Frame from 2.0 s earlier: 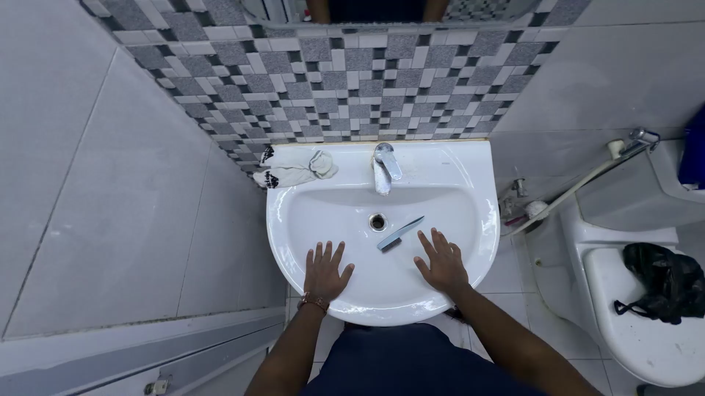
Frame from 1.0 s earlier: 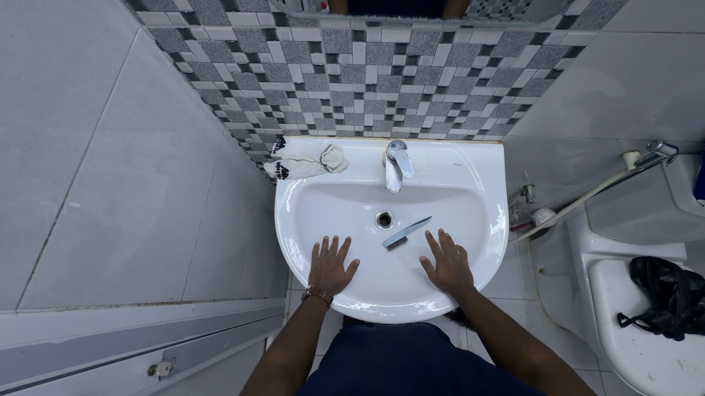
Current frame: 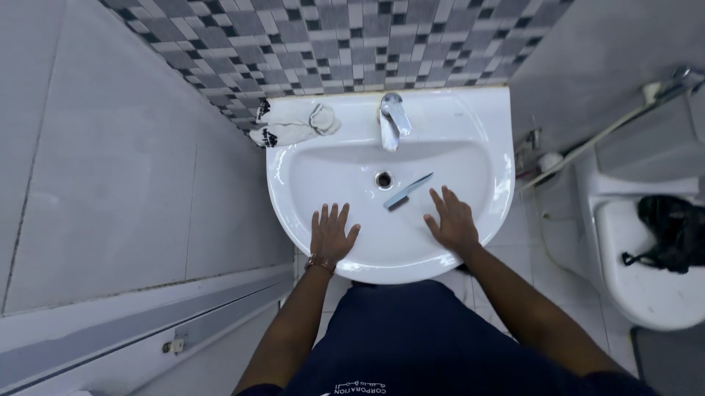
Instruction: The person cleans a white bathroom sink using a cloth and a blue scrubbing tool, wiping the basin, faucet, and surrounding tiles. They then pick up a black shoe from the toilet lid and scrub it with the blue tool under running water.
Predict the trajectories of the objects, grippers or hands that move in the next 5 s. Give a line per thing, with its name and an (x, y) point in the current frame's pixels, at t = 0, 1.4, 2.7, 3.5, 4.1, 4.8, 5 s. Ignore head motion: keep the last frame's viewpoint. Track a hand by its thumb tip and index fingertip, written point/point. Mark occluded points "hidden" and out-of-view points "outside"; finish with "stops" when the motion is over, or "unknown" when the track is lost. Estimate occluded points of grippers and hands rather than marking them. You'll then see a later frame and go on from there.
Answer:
left hand: (357, 226)/(344, 204) (406, 187)/(398, 164) (358, 153)/(383, 146) (395, 168)/(392, 167) (355, 173)/(356, 170) (411, 154)/(405, 128) (391, 156)/(391, 142)
right hand: (427, 217)/(434, 190) (389, 125)/(396, 91) (374, 162)/(367, 159) (388, 158)/(386, 164) (385, 157)/(380, 158) (393, 145)/(382, 147) (400, 152)/(390, 154)

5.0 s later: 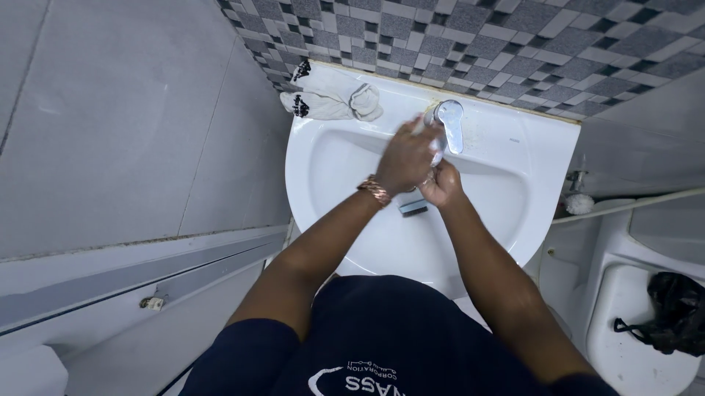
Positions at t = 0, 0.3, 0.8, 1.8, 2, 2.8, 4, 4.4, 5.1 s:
white sock with black print: (328, 107) (327, 107) (344, 119) (381, 233) stops
white sock with black print: (333, 85) (333, 86) (350, 112) (380, 219) stops
chrome faucet lever: (453, 125) (453, 125) (453, 125) (453, 125) (438, 125) (456, 120) (456, 120) (456, 120) (445, 117)
left hand: (429, 157)/(434, 142) (367, 125)/(357, 95) (335, 114)/(344, 104) (405, 176)/(402, 155) (445, 171)/(456, 142) (363, 142)/(357, 124) (306, 152)/(297, 131) (301, 177)/(298, 154) (297, 176)/(297, 155)
right hand: (436, 156)/(425, 154) (429, 176)/(431, 179) (365, 121)/(354, 113) (429, 161)/(414, 161) (430, 154)/(412, 150) (407, 144)/(400, 140) (333, 125)/(325, 127) (425, 159)/(422, 158) (450, 126)/(442, 151)

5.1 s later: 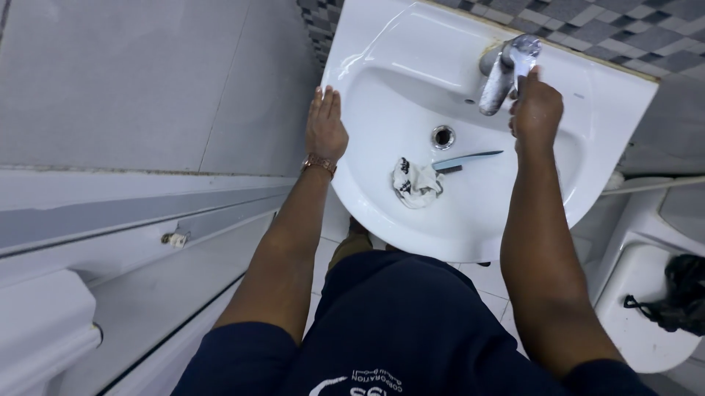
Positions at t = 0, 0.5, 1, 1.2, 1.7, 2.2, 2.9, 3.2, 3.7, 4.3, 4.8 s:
left hand: (333, 117)/(334, 92) (334, 117)/(335, 93) (331, 119)/(334, 94) (331, 117)/(336, 91) (336, 117)/(336, 91) (334, 120)/(333, 92) (352, 175)/(343, 148) (369, 199)/(357, 175) (409, 245)/(397, 226) (527, 271)/(526, 236) (417, 244)/(405, 227)
right hand: (534, 68)/(516, 100) (526, 54)/(522, 90) (482, 101)/(474, 105) (411, 94)/(394, 95) (481, 101)/(477, 101) (416, 118)/(417, 128) (387, 173)/(379, 178) (461, 134)/(458, 135) (453, 176)/(442, 189) (546, 213)/(544, 203) (504, 166)/(492, 174)

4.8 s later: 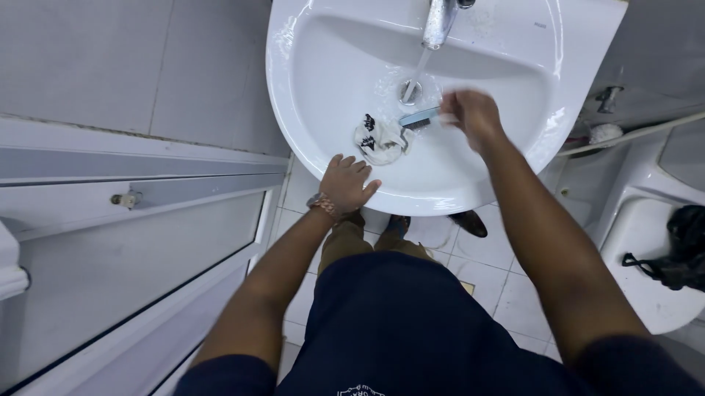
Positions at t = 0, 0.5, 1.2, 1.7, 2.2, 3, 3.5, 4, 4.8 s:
blue scrub brush: (430, 113) (430, 113) (430, 113) (430, 113) (413, 110) (415, 93) (420, 62) (446, 93) (457, 67)
white sock with black print: (380, 145) (380, 145) (380, 145) (380, 145) (380, 145) (380, 145) (380, 145) (380, 145) (401, 90)
white sock with black print: (381, 130) (381, 130) (381, 130) (381, 130) (381, 130) (381, 130) (381, 130) (381, 130) (406, 83)
chrome faucet lever: (466, 3) (466, 3) (466, 3) outside outside outside outside outside outside
left hand: (377, 184)/(366, 170) (379, 180)/(367, 167) (376, 181)/(364, 167) (375, 179)/(363, 166) (369, 179)/(359, 166) outside outside/(453, 6) (424, 96)/(417, 85) (407, 99)/(407, 75)
right hand: (459, 92)/(449, 103) (468, 72)/(466, 73) (467, 133)/(469, 118) (447, 58)/(458, 22) (408, 116)/(423, 107) (420, 72)/(415, 73) (404, 82)/(428, 54) (430, 102)/(446, 85) (448, 90)/(456, 77)

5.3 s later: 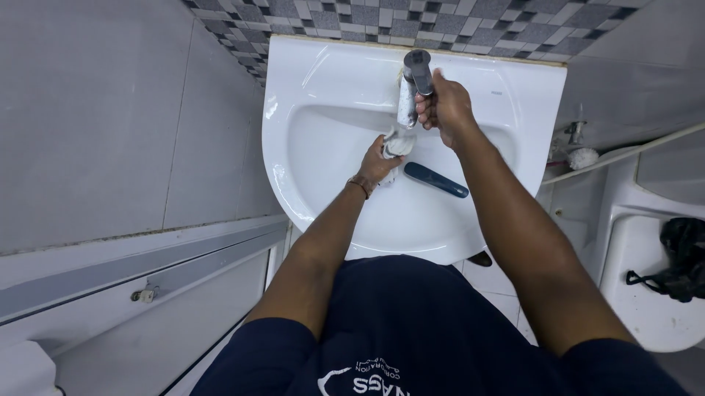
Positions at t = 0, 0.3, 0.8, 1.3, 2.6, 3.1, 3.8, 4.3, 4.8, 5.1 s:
white sock with black print: (397, 148) (396, 151) (390, 152) (404, 144) (404, 159) (397, 163) (400, 157) (385, 153) (391, 150) (391, 152)
white sock with black print: (401, 143) (400, 143) (399, 140) (413, 139) (413, 156) (402, 148) (413, 168) (409, 165) (409, 174) (414, 188)
left hand: (404, 158)/(398, 139) (397, 157)/(395, 140) (388, 138)/(391, 144) (390, 137)/(384, 144) (395, 143)/(397, 132) (393, 152)/(397, 145) (388, 135)/(386, 125) (395, 155)/(384, 143) (403, 149)/(397, 141) (394, 139)/(407, 140)
right hand: (438, 74)/(425, 101) (404, 142)/(405, 147) (407, 132)/(405, 132) (419, 144)/(421, 132) (408, 148)/(405, 146) (400, 145)/(400, 137) (398, 171)/(401, 156) (399, 168)/(406, 165) (397, 175)/(405, 156) (403, 179)/(403, 173)

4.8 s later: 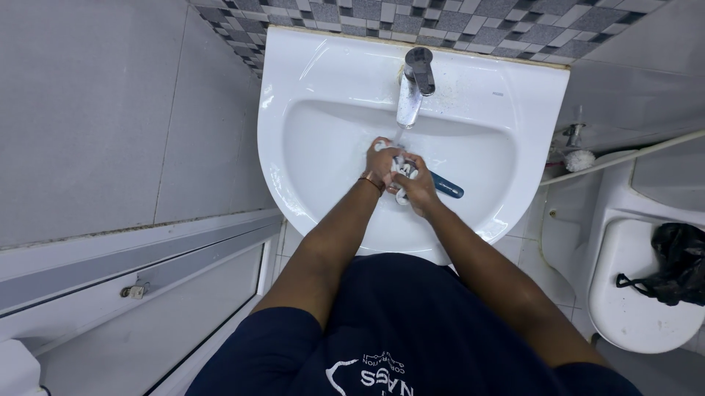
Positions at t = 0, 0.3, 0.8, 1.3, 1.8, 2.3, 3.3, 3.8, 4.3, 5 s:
white sock with black print: (387, 150) (386, 152) (350, 178) (351, 175) (389, 126) (403, 106) (257, 150) (253, 144) stops
white sock with black print: (405, 176) (410, 190) (433, 132) (415, 166) (430, 125) (449, 112) (346, 71) (305, 73) (267, 61) (249, 63)
left hand: (399, 150)/(393, 141) (390, 138)/(403, 140) (353, 165)/(346, 158) (360, 175)/(348, 155) (406, 113)/(412, 119) (422, 95)/(425, 98) (266, 160)/(255, 143) (259, 155)/(252, 138) stops
right hand: (393, 176)/(401, 158) (398, 180)/(399, 174) (421, 125)/(434, 87) (404, 164)/(410, 140) (412, 118)/(416, 125) (430, 99)/(430, 108) (331, 76)/(334, 52) (310, 83)/(292, 66) (271, 61)/(270, 60) (252, 65)/(253, 65)

